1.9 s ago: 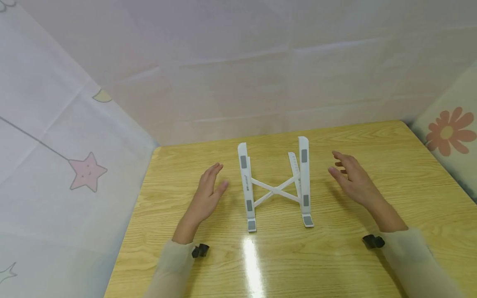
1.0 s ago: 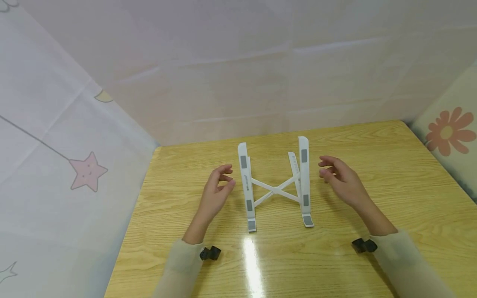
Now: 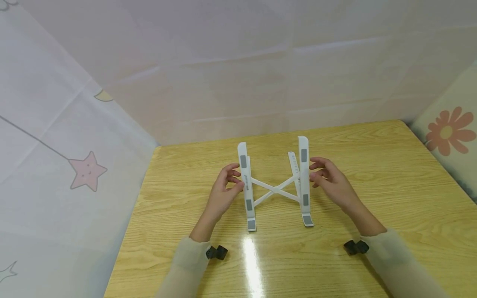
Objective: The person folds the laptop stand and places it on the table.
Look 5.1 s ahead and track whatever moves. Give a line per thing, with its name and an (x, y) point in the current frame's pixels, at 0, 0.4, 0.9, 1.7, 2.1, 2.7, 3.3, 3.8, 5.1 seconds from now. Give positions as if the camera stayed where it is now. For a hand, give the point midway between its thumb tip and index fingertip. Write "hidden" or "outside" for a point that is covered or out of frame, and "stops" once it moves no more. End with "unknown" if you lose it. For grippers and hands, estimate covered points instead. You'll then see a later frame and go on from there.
left hand: (236, 174) (237, 174) (238, 174) (238, 173) (238, 173) (239, 173) (244, 174) (247, 174) (258, 175)
right hand: (305, 167) (302, 168) (300, 169) (300, 169) (300, 169) (299, 168) (293, 172) (290, 171) (283, 175)

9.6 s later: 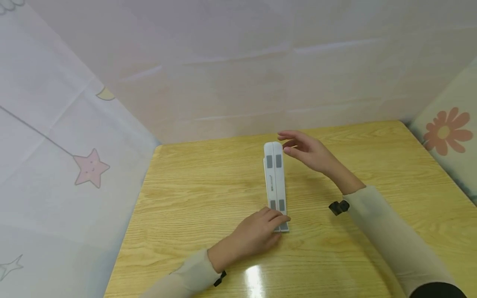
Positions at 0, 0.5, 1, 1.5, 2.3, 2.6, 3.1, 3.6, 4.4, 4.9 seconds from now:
left hand: (279, 226) (279, 231) (279, 230) (279, 230) (276, 231) (273, 232) (269, 232) (273, 231) (268, 232) (266, 232)
right hand: (275, 142) (267, 143) (267, 145) (264, 145) (270, 145) (273, 145) (278, 146) (279, 146) (279, 148) (282, 149)

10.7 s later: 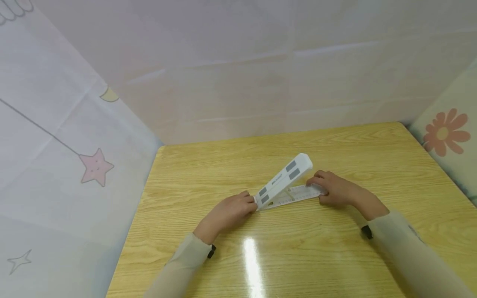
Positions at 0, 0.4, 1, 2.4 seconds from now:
left hand: (247, 214) (247, 210) (246, 202) (252, 178)
right hand: (308, 191) (310, 194) (310, 200) (312, 203)

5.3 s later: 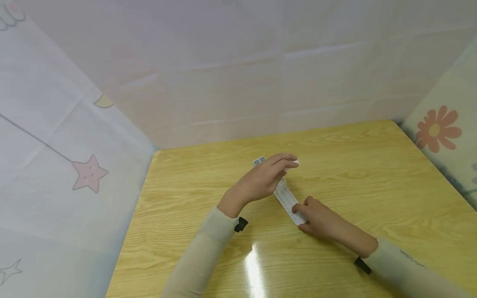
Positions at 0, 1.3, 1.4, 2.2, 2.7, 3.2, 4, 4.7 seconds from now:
white folding laptop stand: (282, 187) (275, 186) stops
left hand: (285, 169) (275, 171) (275, 171) (271, 170) stops
right hand: (291, 219) (276, 222) (275, 221) (270, 222) (269, 224) (271, 224) (273, 219) (274, 213)

